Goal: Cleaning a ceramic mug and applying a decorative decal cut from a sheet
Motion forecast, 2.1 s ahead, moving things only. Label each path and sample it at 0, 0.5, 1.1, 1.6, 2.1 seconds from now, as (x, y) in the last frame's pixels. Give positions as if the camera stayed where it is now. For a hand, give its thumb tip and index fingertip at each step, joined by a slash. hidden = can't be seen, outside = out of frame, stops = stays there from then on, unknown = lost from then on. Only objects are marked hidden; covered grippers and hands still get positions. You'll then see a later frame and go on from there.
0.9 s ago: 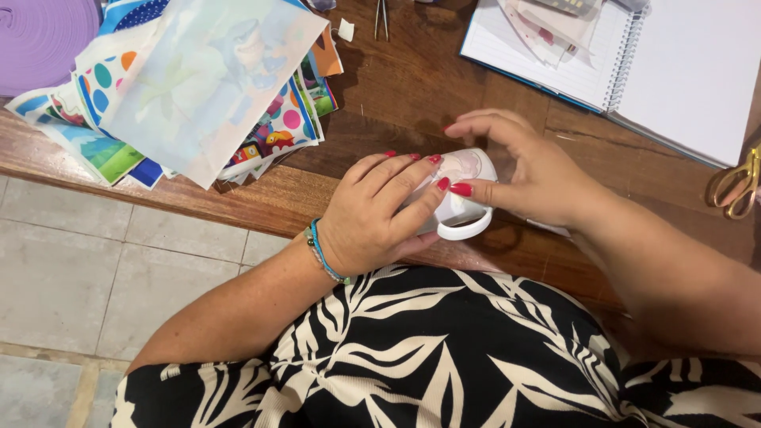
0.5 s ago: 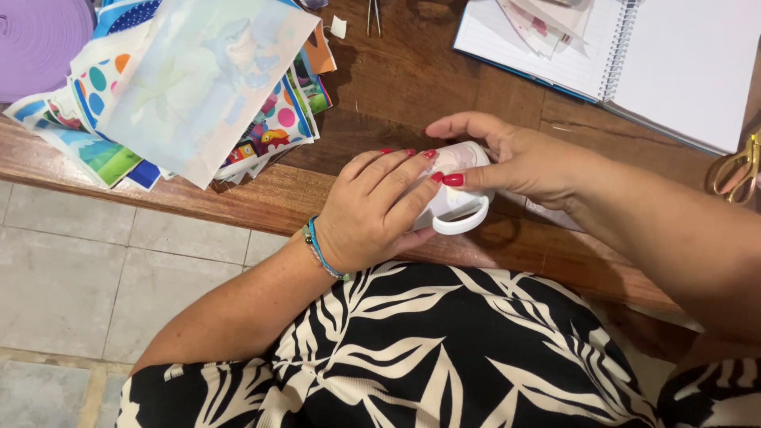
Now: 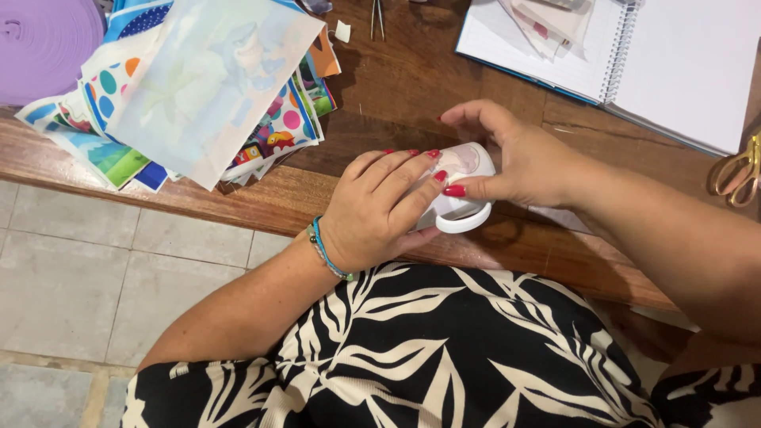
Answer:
white ceramic mug with decal: (454, 187) (454, 181) (455, 185) (460, 182) (485, 144)
left hand: (449, 219)/(441, 179) (452, 217)/(446, 174) (449, 218)/(445, 171) (448, 218)/(458, 171) (482, 231)/(497, 79)
right hand: (451, 193)/(448, 118) (450, 194)/(440, 116) (460, 193)/(454, 130) (462, 218)/(459, 198) (531, 139)/(524, 128)

